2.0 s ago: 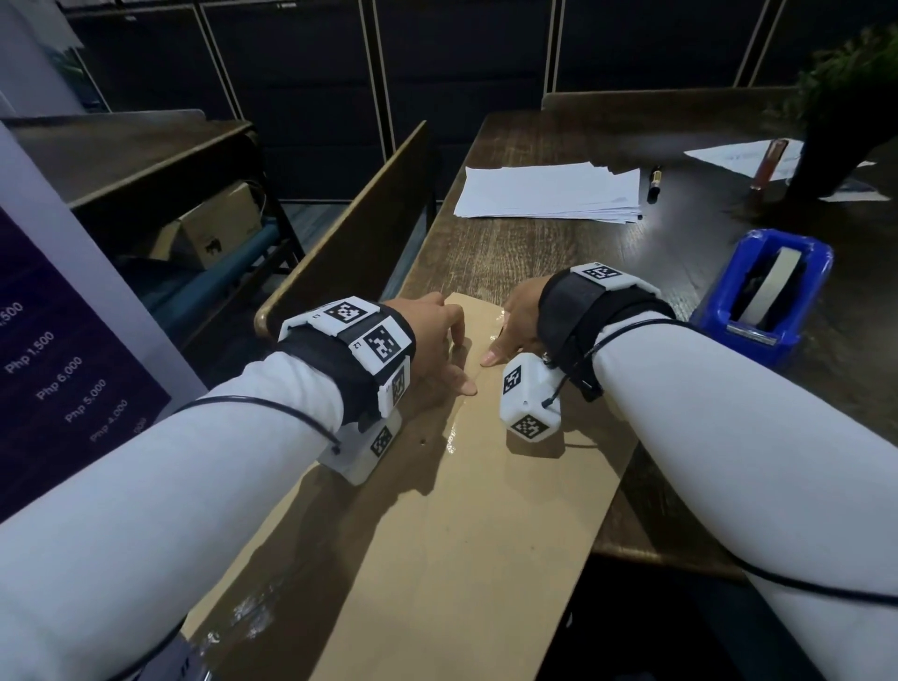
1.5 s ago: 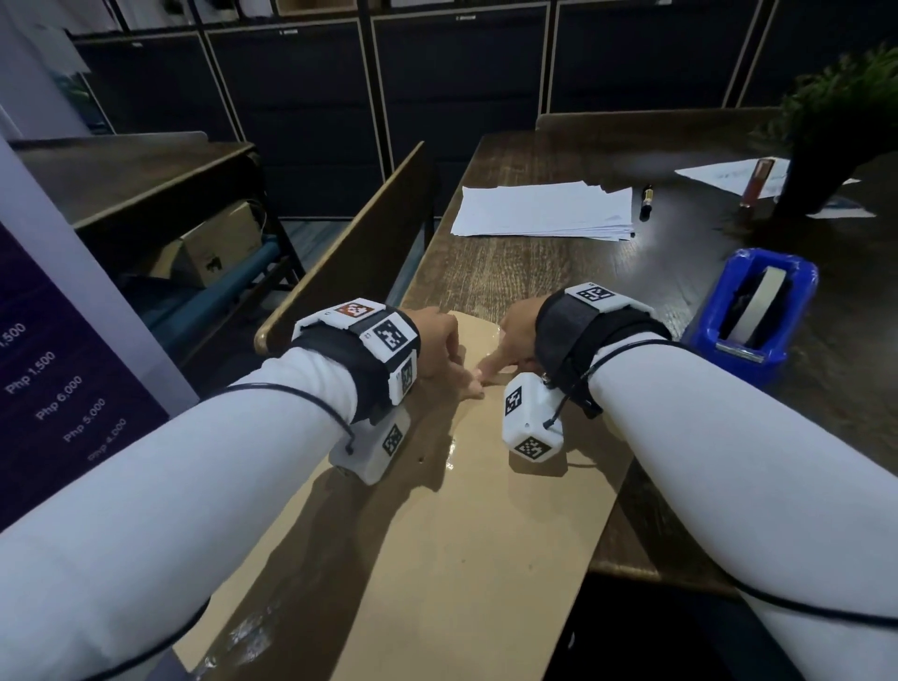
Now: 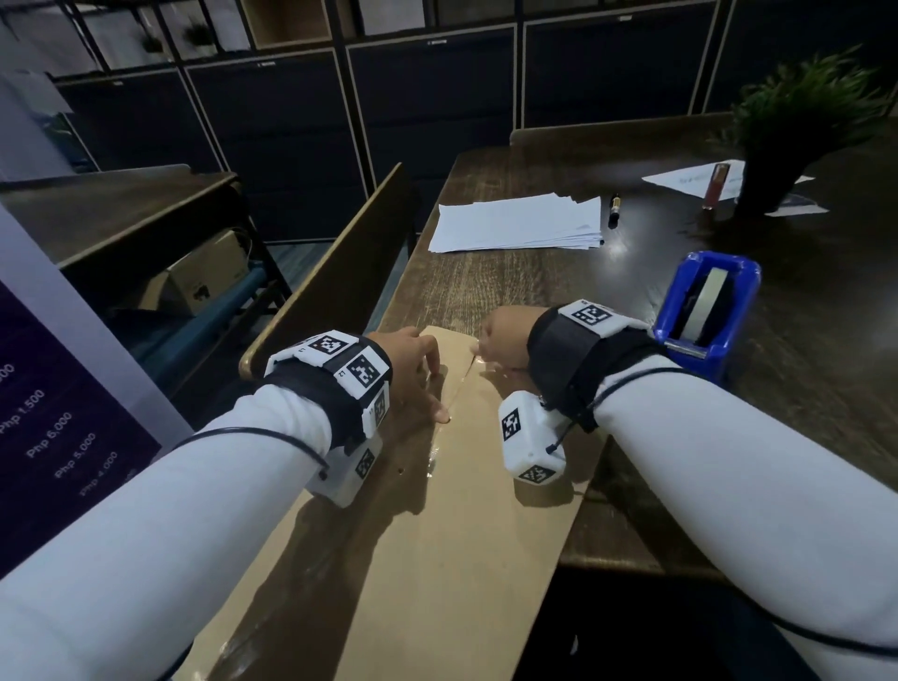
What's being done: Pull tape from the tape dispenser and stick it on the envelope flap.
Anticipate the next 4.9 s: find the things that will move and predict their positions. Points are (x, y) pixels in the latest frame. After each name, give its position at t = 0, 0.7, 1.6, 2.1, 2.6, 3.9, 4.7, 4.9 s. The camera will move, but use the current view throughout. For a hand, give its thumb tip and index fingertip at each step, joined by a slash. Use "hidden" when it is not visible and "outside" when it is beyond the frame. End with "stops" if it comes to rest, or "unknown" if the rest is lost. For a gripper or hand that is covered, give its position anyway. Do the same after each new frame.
strip of clear tape: hidden hidden hidden hidden (715, 342) (666, 375) (512, 302) (501, 303)
left hand: (448, 424)/(435, 370) (640, 296)/(617, 313) (702, 317)/(705, 345) (707, 320)/(716, 342) (694, 362)/(720, 370) (674, 379)/(659, 402) (514, 295)/(530, 321) (500, 300)/(517, 326)
right hand: (474, 350)/(483, 357) (656, 231)/(686, 252) (672, 251)/(731, 315) (672, 251)/(732, 312) (673, 247)/(729, 316) (674, 245)/(726, 316) (516, 293)/(518, 296) (499, 286)/(502, 297)

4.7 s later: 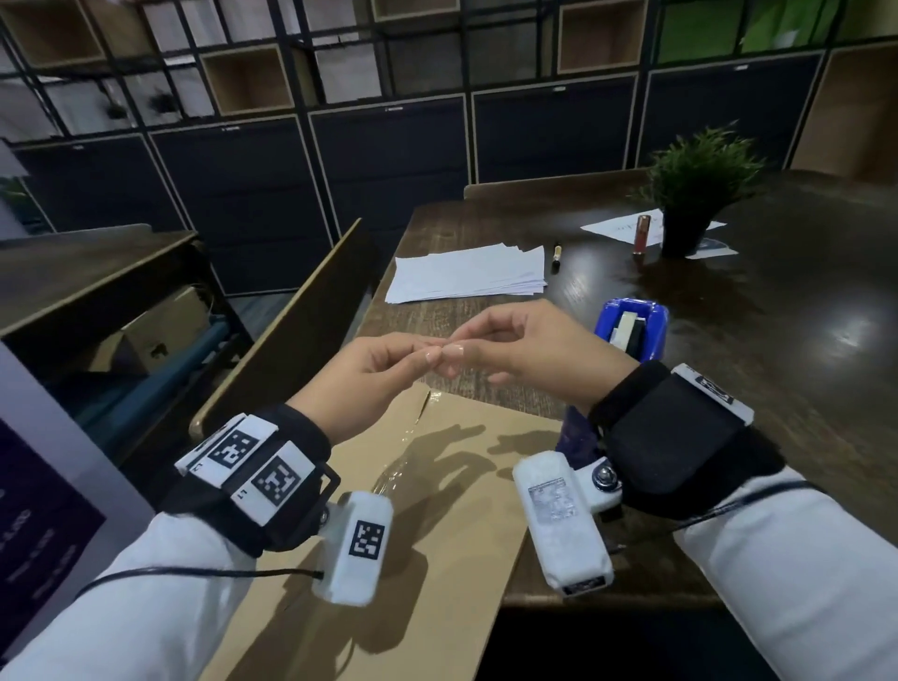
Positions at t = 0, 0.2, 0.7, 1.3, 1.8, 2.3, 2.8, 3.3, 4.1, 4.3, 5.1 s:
strip of clear tape: (441, 357) (431, 358) (414, 361) (422, 371) (411, 411) (407, 426) stops
left hand: (441, 351)/(459, 373) (430, 356)/(447, 378) (387, 375)/(427, 369) (385, 424)/(396, 421) (365, 449)/(388, 442) (349, 454)/(391, 435) (347, 453)/(397, 427) (340, 448)/(406, 431) (365, 460)/(398, 440) (373, 460)/(399, 436) (361, 466)/(400, 439)
right hand: (443, 349)/(448, 350) (430, 342)/(434, 351) (416, 342)/(415, 354) (424, 352)/(428, 360) (418, 394)/(418, 394) (409, 410)/(409, 409) (409, 414)/(409, 414) (408, 414)/(406, 414) (404, 413)/(407, 415) stops

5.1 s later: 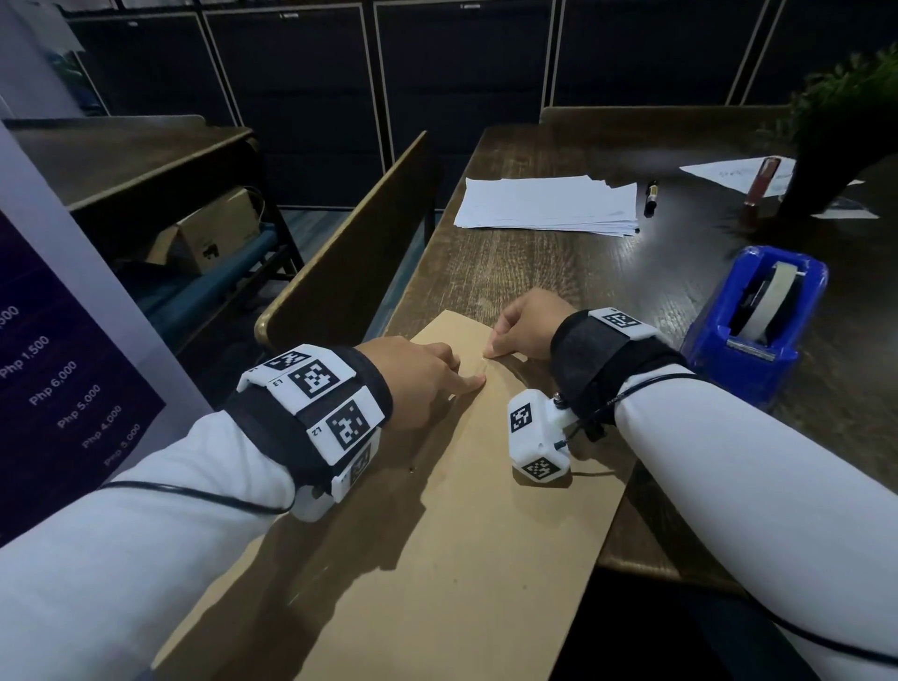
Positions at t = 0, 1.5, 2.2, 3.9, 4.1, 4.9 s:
strip of clear tape: (485, 364) (494, 340) stops
left hand: (435, 394)/(475, 372) (474, 413)/(486, 370) (476, 414)/(489, 375) (473, 385)/(483, 355) (475, 369)/(488, 358) (765, 302)/(744, 342)
right hand: (481, 351)/(492, 349) (501, 388)/(502, 357) (514, 381)/(508, 346) (535, 334)/(523, 313) (603, 280)/(591, 268) (745, 238)/(788, 313)

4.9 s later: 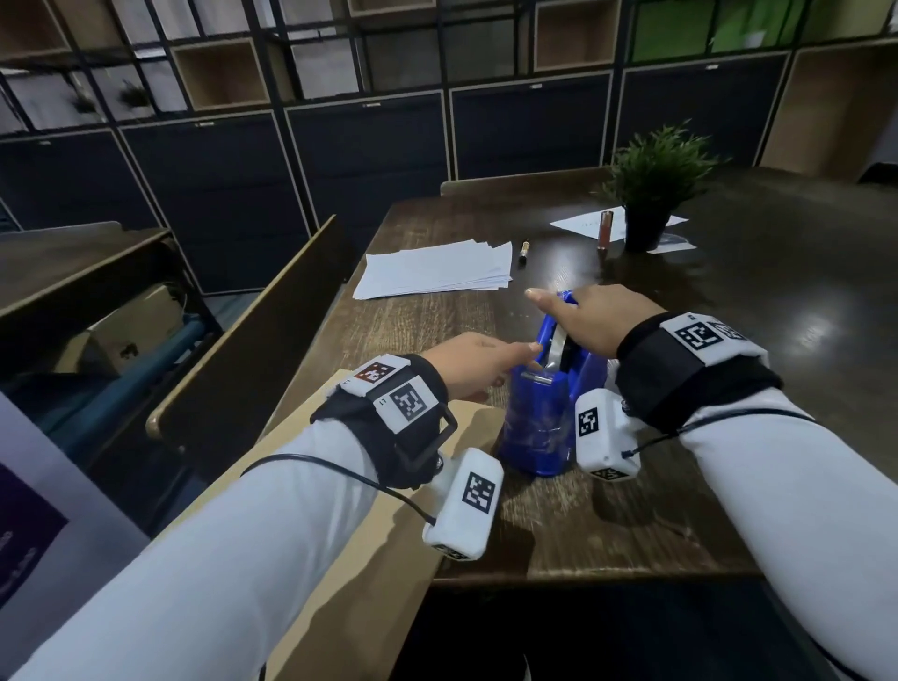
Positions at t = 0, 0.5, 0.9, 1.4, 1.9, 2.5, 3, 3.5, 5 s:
strip of clear tape: hidden hidden (549, 364) (540, 380) (455, 333) (327, 332) (303, 335) (331, 354) (337, 400)
left hand: (541, 339)/(544, 371) (544, 346)/(551, 355) (535, 373)/(540, 382) (540, 388)/(526, 399) (452, 327)/(475, 348) (349, 327)/(387, 341) (333, 329)/(367, 335) (348, 400)/(357, 408) (333, 433)/(369, 399)
right hand: (527, 292)/(580, 342) (526, 293)/(581, 335) (521, 294)/(578, 339) (517, 296)/(573, 340) (514, 295)/(536, 293) (386, 317)/(386, 328) (371, 312)/(369, 324) (389, 336)/(386, 348) (393, 390)/(392, 395)

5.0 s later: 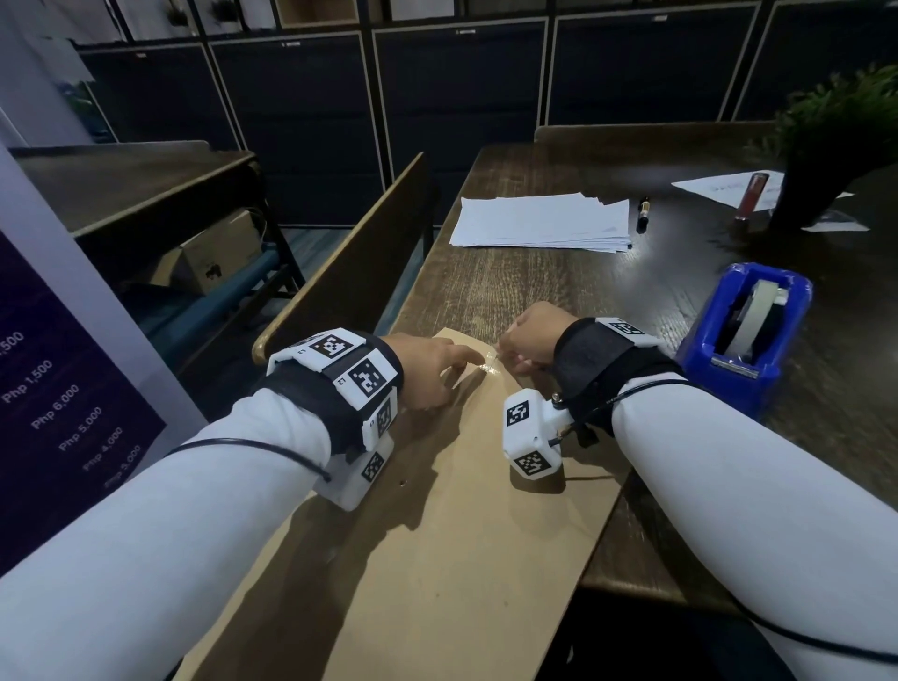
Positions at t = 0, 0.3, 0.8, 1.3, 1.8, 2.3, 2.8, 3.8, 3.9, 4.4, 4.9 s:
blue tape dispenser: (742, 337) (742, 337) (742, 337) (742, 337) (742, 337) (742, 337) (742, 337) (742, 337) (742, 337) (720, 371) (734, 374)
strip of clear tape: (494, 359) (495, 361) (494, 360) (489, 361) (517, 335) (517, 335) (517, 335) (517, 335) (517, 335) hidden hidden
left hand: (447, 390)/(483, 358) (458, 378)/(499, 353) (465, 386)/(501, 362) (460, 391)/(502, 361) (459, 391)/(496, 368) (492, 401)/(487, 380) (485, 394)/(484, 382) (523, 376)/(492, 352) (534, 364)/(497, 346) (589, 314)/(551, 301) (747, 279)/(719, 320)
right hand: (508, 351)/(508, 357) (502, 350)/(502, 358) (500, 349)/(502, 356) (482, 360)/(506, 353) (505, 343)/(509, 338) (514, 382)/(506, 364) (521, 393)/(512, 368) (651, 304)/(642, 255) (691, 291)/(710, 242) (748, 259)/(770, 264) (797, 265)/(732, 358)

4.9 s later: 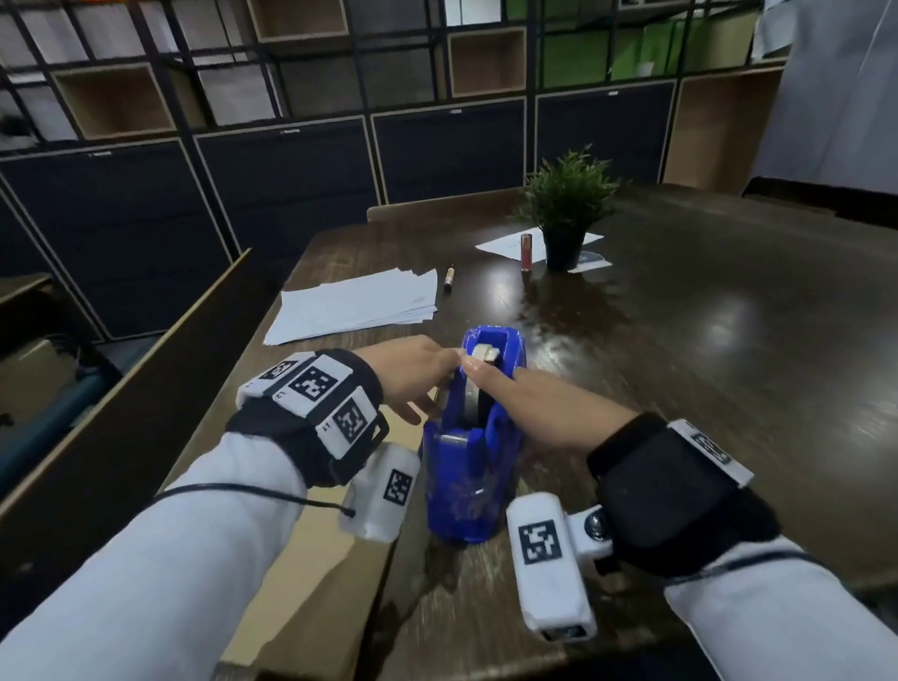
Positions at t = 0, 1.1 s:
blue tape dispenser: (473, 435) (486, 299)
left hand: (461, 351)/(462, 385) (466, 283)/(462, 300)
right hand: (459, 346)/(465, 423) (473, 239)/(478, 298)

